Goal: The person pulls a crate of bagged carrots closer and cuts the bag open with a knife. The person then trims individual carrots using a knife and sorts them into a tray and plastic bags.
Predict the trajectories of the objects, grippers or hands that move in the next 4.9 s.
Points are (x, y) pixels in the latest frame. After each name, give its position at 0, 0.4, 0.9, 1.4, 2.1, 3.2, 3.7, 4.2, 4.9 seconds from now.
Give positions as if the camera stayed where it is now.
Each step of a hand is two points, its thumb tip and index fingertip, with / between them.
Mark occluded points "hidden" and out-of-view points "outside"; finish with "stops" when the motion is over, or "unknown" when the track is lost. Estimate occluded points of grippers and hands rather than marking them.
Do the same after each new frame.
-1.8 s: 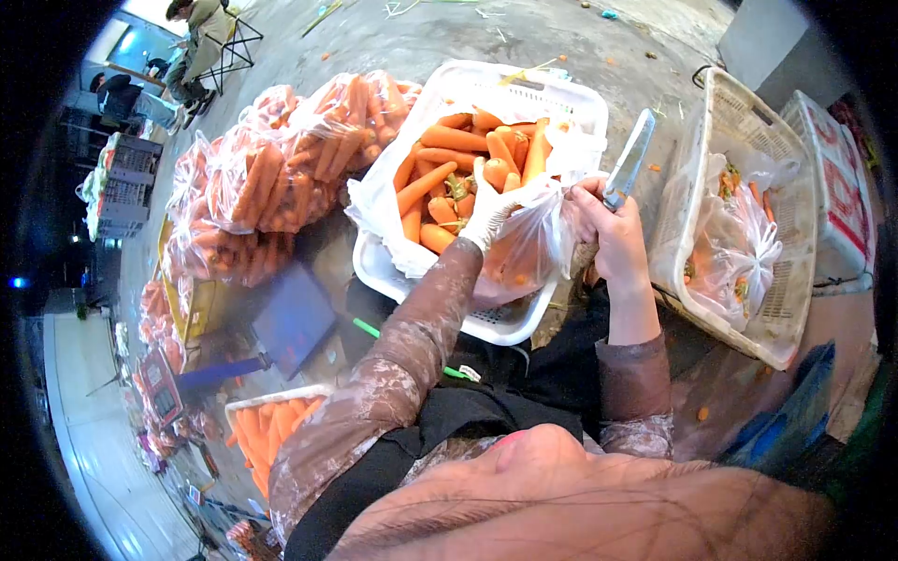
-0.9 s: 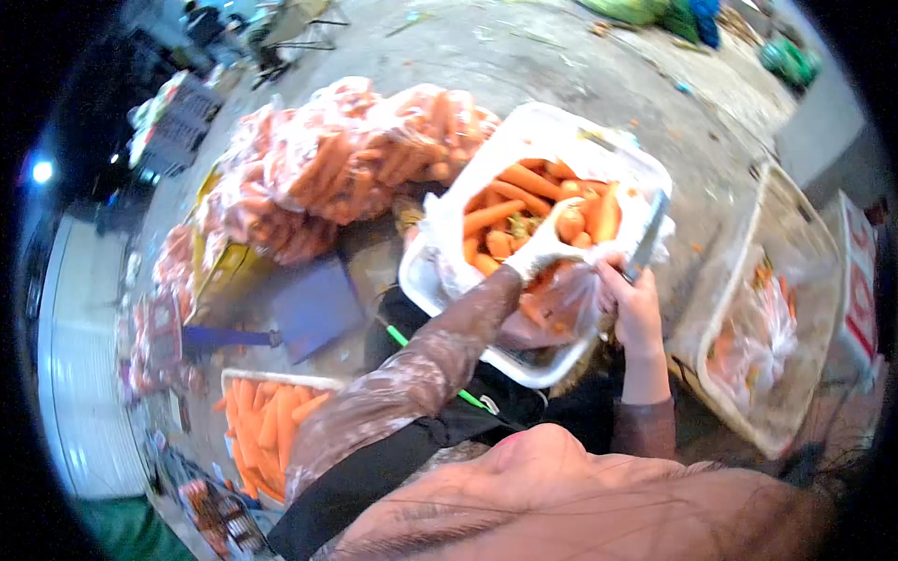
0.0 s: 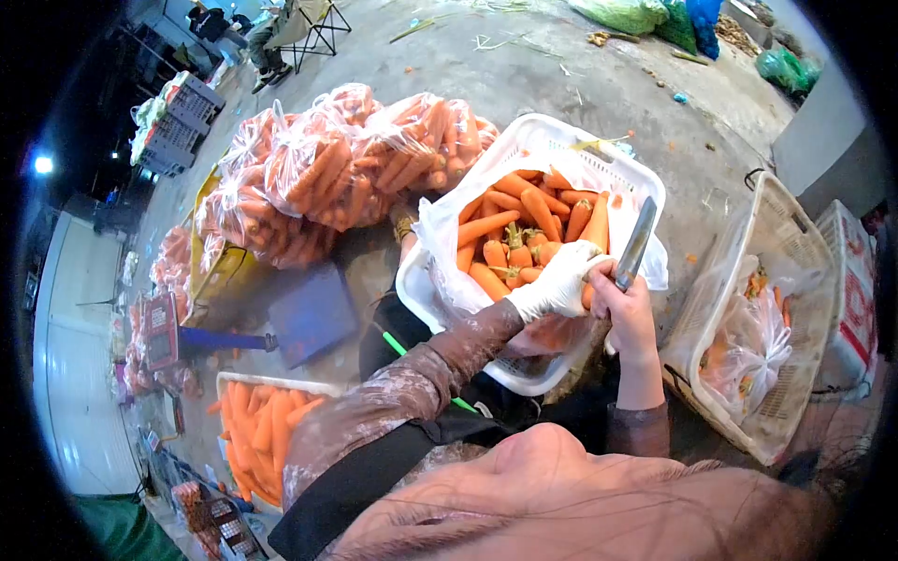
knife: (633, 250) (667, 257) (582, 252) (607, 243) (570, 254) (509, 279) (512, 274) (546, 245) (568, 250)
slender carrot: (589, 288) (539, 236) (468, 275) (459, 331) (488, 343) (478, 319) (482, 329) (457, 303) (462, 272)
thick carrot: hidden hidden (453, 277) (530, 261) (528, 297) (488, 276) (493, 286) (406, 278) (428, 306)
left hand: (593, 300)/(613, 267) (564, 259)/(560, 226) (406, 249)/(435, 220) (477, 325)/(486, 299) (498, 359)/(518, 326) (502, 334)/(493, 309) (502, 348)/(497, 322) (397, 269)/(425, 254) (401, 270)/(423, 253)
right hand: (594, 273)/(592, 280) (625, 274)/(620, 278) (548, 276)/(553, 271) (564, 272)/(574, 262) (538, 278)/(542, 286) (527, 277)/(536, 280) (545, 272)/(546, 272) (529, 272)/(536, 278) (531, 271)/(520, 259)

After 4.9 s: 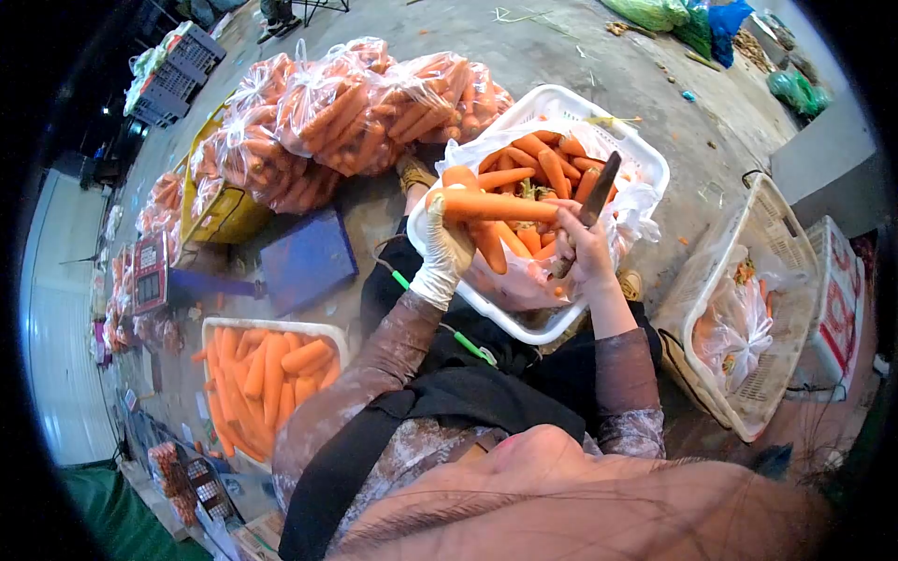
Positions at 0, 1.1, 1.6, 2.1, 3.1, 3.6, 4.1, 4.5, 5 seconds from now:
knife: (595, 199) (574, 205) (560, 236) (544, 221) (577, 200) (538, 212) (568, 216) (547, 197) (532, 204)
slender carrot: (494, 208) (478, 265) (479, 302) (495, 287) (482, 260) (496, 237) (496, 238) (453, 251) (449, 287)
thick carrot: (477, 224) (548, 209) (500, 247) (513, 234) (744, 303) stops
left hand: (434, 199)/(453, 189) (460, 205)/(482, 198) (468, 228)/(493, 221) (492, 221)/(507, 210) (456, 197)/(484, 204) (475, 206)/(506, 206) (499, 220)/(499, 205) (469, 231)/(458, 212) (467, 264)/(463, 241)
right hand: (561, 213)/(549, 202) (580, 230)/(543, 241) (534, 256)/(533, 251) (521, 254)/(527, 244) (574, 232)/(565, 234) (522, 249)/(524, 251) (548, 243)/(549, 250) (535, 235)/(541, 238) (535, 219)/(541, 223)

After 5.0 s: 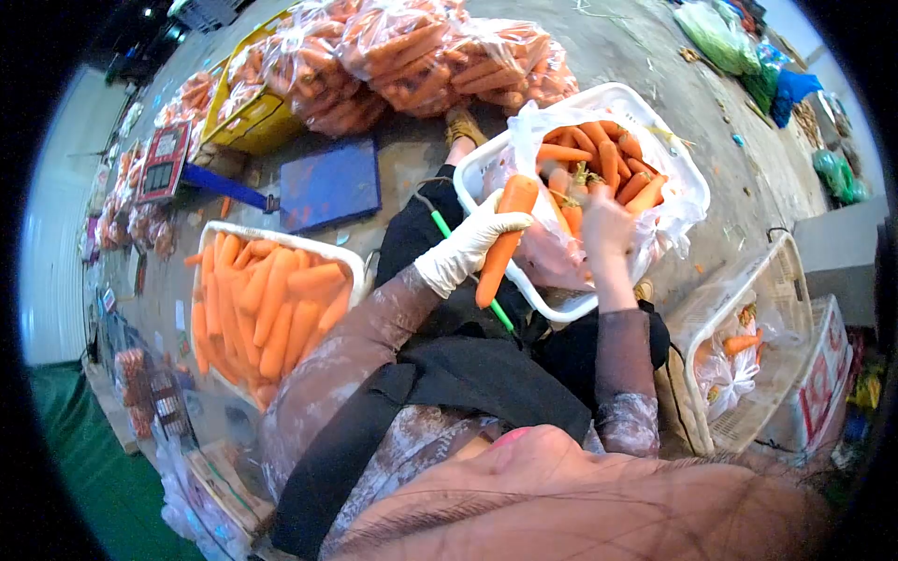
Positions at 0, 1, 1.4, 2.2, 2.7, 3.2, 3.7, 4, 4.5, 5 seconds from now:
knife: (595, 185) (592, 196) (702, 204) (722, 225) (725, 223) (719, 218) (679, 193) (636, 185) (612, 206) (605, 204)
slender carrot: (505, 238) (424, 268) hidden hidden hidden hidden hidden hidden hidden hidden
pair of carrots: hidden hidden hidden (612, 153) (602, 157) (589, 174) (562, 187) (562, 222) (578, 219) (563, 222)
left hand: (533, 220)/(529, 198) (335, 193)/(334, 187) (246, 219)/(243, 217) (612, 178)/(620, 162) (634, 188)/(624, 167) (600, 192)/(603, 185) (544, 188)/(557, 191) (547, 201)/(579, 207) (567, 262)/(585, 236) (555, 269)/(562, 242)
right hand: (593, 200)/(598, 205) (559, 203)/(559, 199) (667, 208)/(667, 204) (701, 217)/(692, 221) (702, 215)/(694, 219) (697, 210)/(690, 215) (653, 194)/(647, 193) (622, 187)/(613, 199) (626, 219)/(630, 218) (626, 230)/(628, 226)

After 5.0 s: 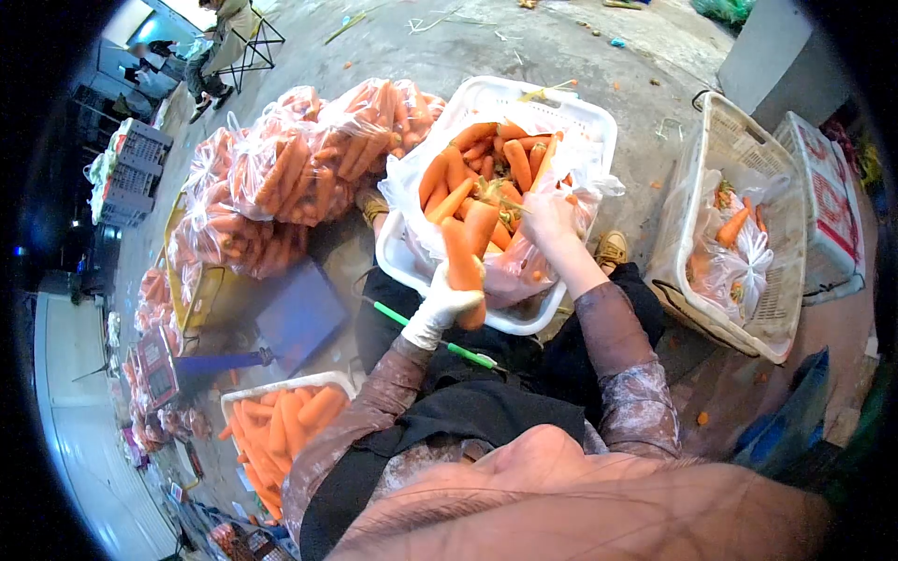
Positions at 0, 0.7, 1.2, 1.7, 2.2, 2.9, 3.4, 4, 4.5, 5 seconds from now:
knife: (508, 205) (491, 201) (492, 195) (516, 182) (517, 178) (563, 158) (593, 158) (560, 161) (525, 176) (515, 182)
pair of carrots: (470, 252) (433, 257) (378, 283) (216, 462) (255, 496) hidden hidden hidden hidden hidden
tapered carrot: hidden hidden hidden hidden hidden (430, 174) (452, 160) (450, 186) (432, 224) (461, 223)
slender carrot: hidden hidden hidden hidden hidden hidden (434, 175) (446, 174) (417, 230) (471, 262)
left hand: (482, 301)/(478, 272) (407, 241)/(431, 238) (381, 315)/(371, 307) (233, 465)/(223, 470) (290, 498)/(274, 505) (370, 248)/(375, 230) (462, 193)/(431, 162) (456, 208)/(439, 164) (392, 226)/(419, 190) (470, 233)/(438, 200)
right hand: (542, 214)/(543, 209) (486, 231)/(496, 235) (479, 224)/(486, 228) (505, 210)/(512, 212) (509, 197)/(527, 204) (538, 185)/(541, 190) (567, 179)/(567, 185) (538, 184)/(540, 188) (513, 207)/(520, 209) (516, 209)/(527, 207)

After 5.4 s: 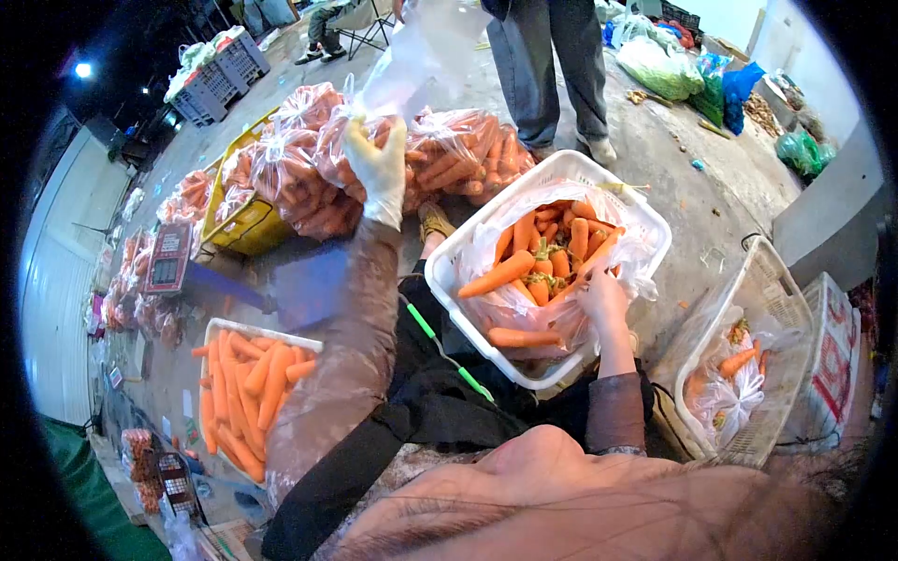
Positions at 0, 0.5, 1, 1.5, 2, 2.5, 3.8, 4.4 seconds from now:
knife: (567, 288) (556, 282) (538, 301) stops
clear plastic bag: (418, 63) (461, 71) (443, 268) (341, 248) (351, 272) (320, 325) (352, 307) (365, 295)
small trimmed carrot: hidden hidden hidden hidden (263, 382) (270, 355) (406, 317) (329, 323)
left hand: (399, 124)/(369, 118) (461, 94)/(441, 94) (450, 237)/(457, 235) (312, 243)/(327, 262) (253, 345)/(233, 331) (282, 381)/(257, 356) (395, 284)/(396, 280) (378, 291)/(378, 283)
right hand: (581, 286)/(594, 275) (574, 292)/(587, 281) (473, 293)/(473, 287) (366, 265)/(373, 278) (434, 226)/(426, 240) (390, 267)/(395, 285) (350, 286)/(338, 276) (394, 232)/(391, 241)

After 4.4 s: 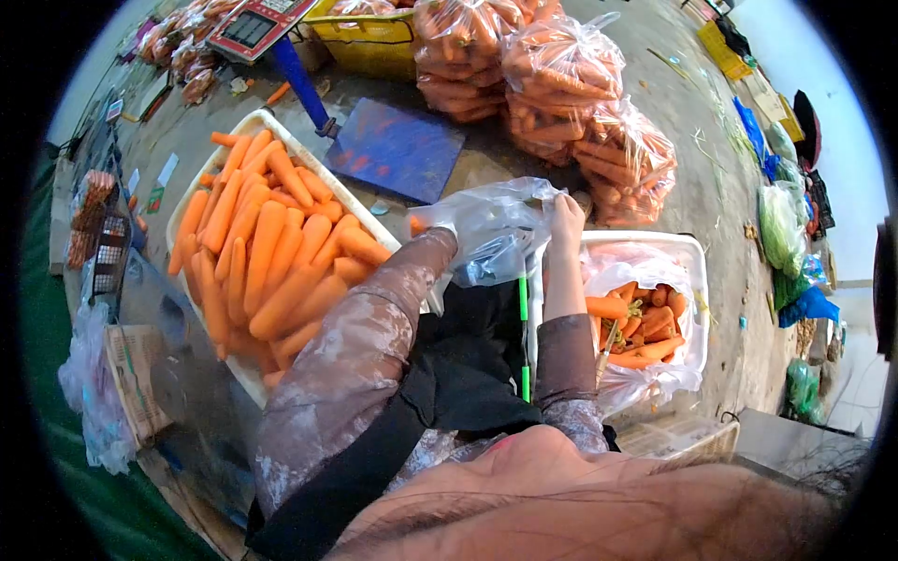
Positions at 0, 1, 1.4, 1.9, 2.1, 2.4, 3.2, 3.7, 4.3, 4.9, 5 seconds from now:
knife: (606, 351) (606, 351) (606, 351) (606, 351) (606, 351) (606, 351) (606, 351) (606, 351) (612, 348) (636, 366) (664, 343)
clear plastic bag: (484, 231) (458, 233) (449, 232) (456, 234) (460, 237) (461, 237) (466, 233) (492, 224) stops
small trimmed carrot: (418, 224) (410, 261) (422, 266) (417, 273) (420, 272) (420, 270) (426, 257) (438, 260) hidden hidden hidden
long trimmed carrot: hidden hidden hidden (245, 226) (246, 224) (243, 225) (259, 218) (355, 213) (460, 256) (559, 305) (572, 317)
left hand: (492, 232)/(493, 220) (271, 254)/(246, 201) (267, 256)/(254, 202) (264, 244)/(251, 198) (263, 239)/(248, 197) (229, 207)/(230, 193) (241, 199)/(256, 181) (335, 181)/(357, 179) (460, 218)/(477, 226) (564, 269)/(581, 284) (584, 281)/(601, 299)
right hand: (554, 194)/(542, 198) (518, 219)/(519, 226) (517, 190)/(524, 198) (515, 215)/(520, 220) (522, 219)/(525, 224) (521, 220)/(526, 228) (489, 249)/(497, 244) (525, 278)/(542, 262) (600, 358)/(605, 358) (628, 365)/(643, 365) (645, 368)/(655, 366)

